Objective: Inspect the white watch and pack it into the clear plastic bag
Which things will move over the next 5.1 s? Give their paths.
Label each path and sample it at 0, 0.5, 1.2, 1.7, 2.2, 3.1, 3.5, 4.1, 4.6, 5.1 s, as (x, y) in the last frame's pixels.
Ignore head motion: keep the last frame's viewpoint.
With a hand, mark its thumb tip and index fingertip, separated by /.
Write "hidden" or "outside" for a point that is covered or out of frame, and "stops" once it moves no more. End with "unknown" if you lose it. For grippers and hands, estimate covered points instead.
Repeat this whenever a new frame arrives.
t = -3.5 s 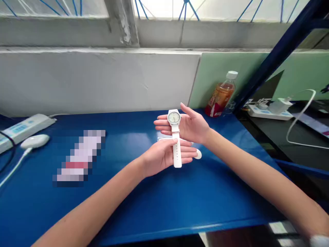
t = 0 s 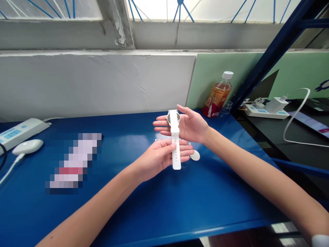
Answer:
white wristwatch: (175, 130) (175, 131) (181, 116) (169, 129) (175, 131) (173, 129) (179, 139) (187, 142) stops
clear plastic bag with white card and round tag: (164, 141) (164, 141) (164, 141) (164, 141) (164, 141) (164, 141) (164, 141) (177, 149) (174, 146) (175, 146)
left hand: (180, 144)/(189, 143) (181, 146)/(191, 145) (159, 127)/(179, 137) (178, 136)/(184, 138) (182, 138)/(188, 143) (182, 138)/(183, 141) (175, 144)/(176, 134) (181, 160)/(181, 141) (177, 153)/(176, 139) (178, 155)/(177, 140)
right hand: (176, 107)/(158, 119) (183, 101)/(158, 118) (185, 97)/(181, 100) (165, 118)/(161, 126) (171, 115)/(162, 118) (184, 95)/(164, 107) (193, 141)/(187, 125) (199, 149)/(192, 141) (197, 147)/(189, 141) (197, 147)/(187, 141)

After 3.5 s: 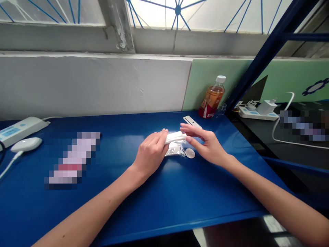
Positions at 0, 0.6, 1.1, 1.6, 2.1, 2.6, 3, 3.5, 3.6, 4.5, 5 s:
white wristwatch: (175, 137) (182, 140) (183, 141) (182, 143) hidden hidden hidden hidden hidden hidden hidden
left hand: (171, 142)/(172, 133) (176, 157)/(177, 140) (173, 151)/(172, 137) (174, 153)/(173, 139) (175, 153)/(173, 140) (175, 153)/(172, 139) (175, 153)/(172, 139) (175, 153)/(173, 139) (176, 153)/(174, 139) (175, 155)/(173, 138) (175, 155)/(171, 137)
right hand: (187, 139)/(181, 124) (193, 147)/(187, 140) (192, 145)/(185, 139) (192, 145)/(182, 140) (187, 149)/(177, 146) (181, 161)/(180, 139) (180, 160)/(177, 138) (176, 164)/(177, 136) (174, 167)/(176, 136) (181, 158)/(175, 139) (179, 161)/(174, 141)

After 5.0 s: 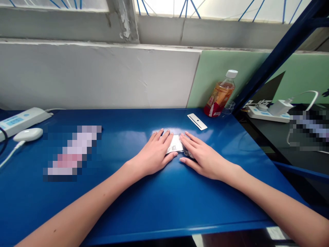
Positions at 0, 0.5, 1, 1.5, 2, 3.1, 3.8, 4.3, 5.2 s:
left hand: (177, 153)/(174, 135) (177, 154)/(174, 135) (177, 154)/(174, 135) (177, 151)/(175, 135) (177, 152)/(179, 133) (173, 163)/(176, 134) (175, 162)/(174, 134) (174, 165)/(169, 133) (172, 171)/(170, 133)
right hand: (181, 161)/(177, 139) (179, 170)/(178, 140) (178, 173)/(178, 140) (194, 144)/(181, 135) (197, 141)/(190, 140) (184, 159)/(180, 134) (182, 163)/(179, 136) (183, 163)/(180, 134) (190, 171)/(182, 133)

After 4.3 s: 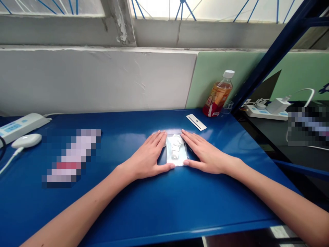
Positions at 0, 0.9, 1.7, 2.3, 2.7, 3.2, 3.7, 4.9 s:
clear plastic bag with white card and round tag: (177, 150) (177, 151) (175, 149) (173, 146) (171, 145) (172, 145) (172, 145) (177, 146)
left hand: (175, 167)/(169, 134) (173, 173)/(169, 135) (169, 163)/(170, 134) (168, 160)/(166, 137) (163, 155)/(164, 135) (164, 155)/(165, 136) (165, 155)/(165, 136) (165, 150)/(169, 139)
right hand: (183, 165)/(180, 135) (191, 172)/(182, 134) (188, 154)/(182, 135) (189, 148)/(184, 137) (188, 154)/(181, 132) (188, 154)/(179, 134) (187, 155)/(179, 135) (192, 144)/(186, 135)

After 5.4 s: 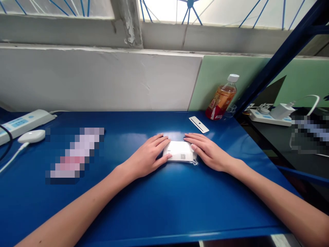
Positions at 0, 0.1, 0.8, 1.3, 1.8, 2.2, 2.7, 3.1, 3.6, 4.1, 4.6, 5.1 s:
clear plastic bag with white card and round tag: (179, 151) (179, 151) (177, 149) (177, 149) (177, 148) (178, 148) (178, 149) (179, 149) (175, 148) stops
left hand: (171, 156)/(173, 142) (171, 155)/(173, 142) (171, 160)/(168, 138) (171, 159)/(169, 137) (171, 159)/(168, 137) (178, 156)/(175, 138) unknown
right hand: (192, 148)/(183, 141) (190, 155)/(182, 139) (189, 160)/(184, 138) (189, 159)/(185, 136) (188, 157)/(185, 136) (183, 153)/(184, 137) (189, 147)/(183, 138) (192, 147)/(182, 139) (193, 146)/(187, 142) (188, 152)/(184, 144) (195, 148)/(190, 144) (188, 155)/(183, 145)

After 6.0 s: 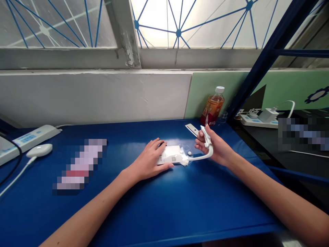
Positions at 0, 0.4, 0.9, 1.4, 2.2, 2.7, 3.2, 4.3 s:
white wristwatch: (208, 143) (192, 131) (172, 137) stops
clear plastic bag with white card and round tag: (172, 155) (161, 149) stops
left hand: (172, 166)/(168, 143) (179, 140)/(186, 143) (178, 139)/(184, 149) (176, 144)/(187, 152) stops
right hand: (205, 123)/(202, 136) (189, 113)/(180, 122) (168, 125)/(158, 124) (171, 122)/(159, 125) (173, 121)/(159, 125) (180, 114)/(158, 126) stops

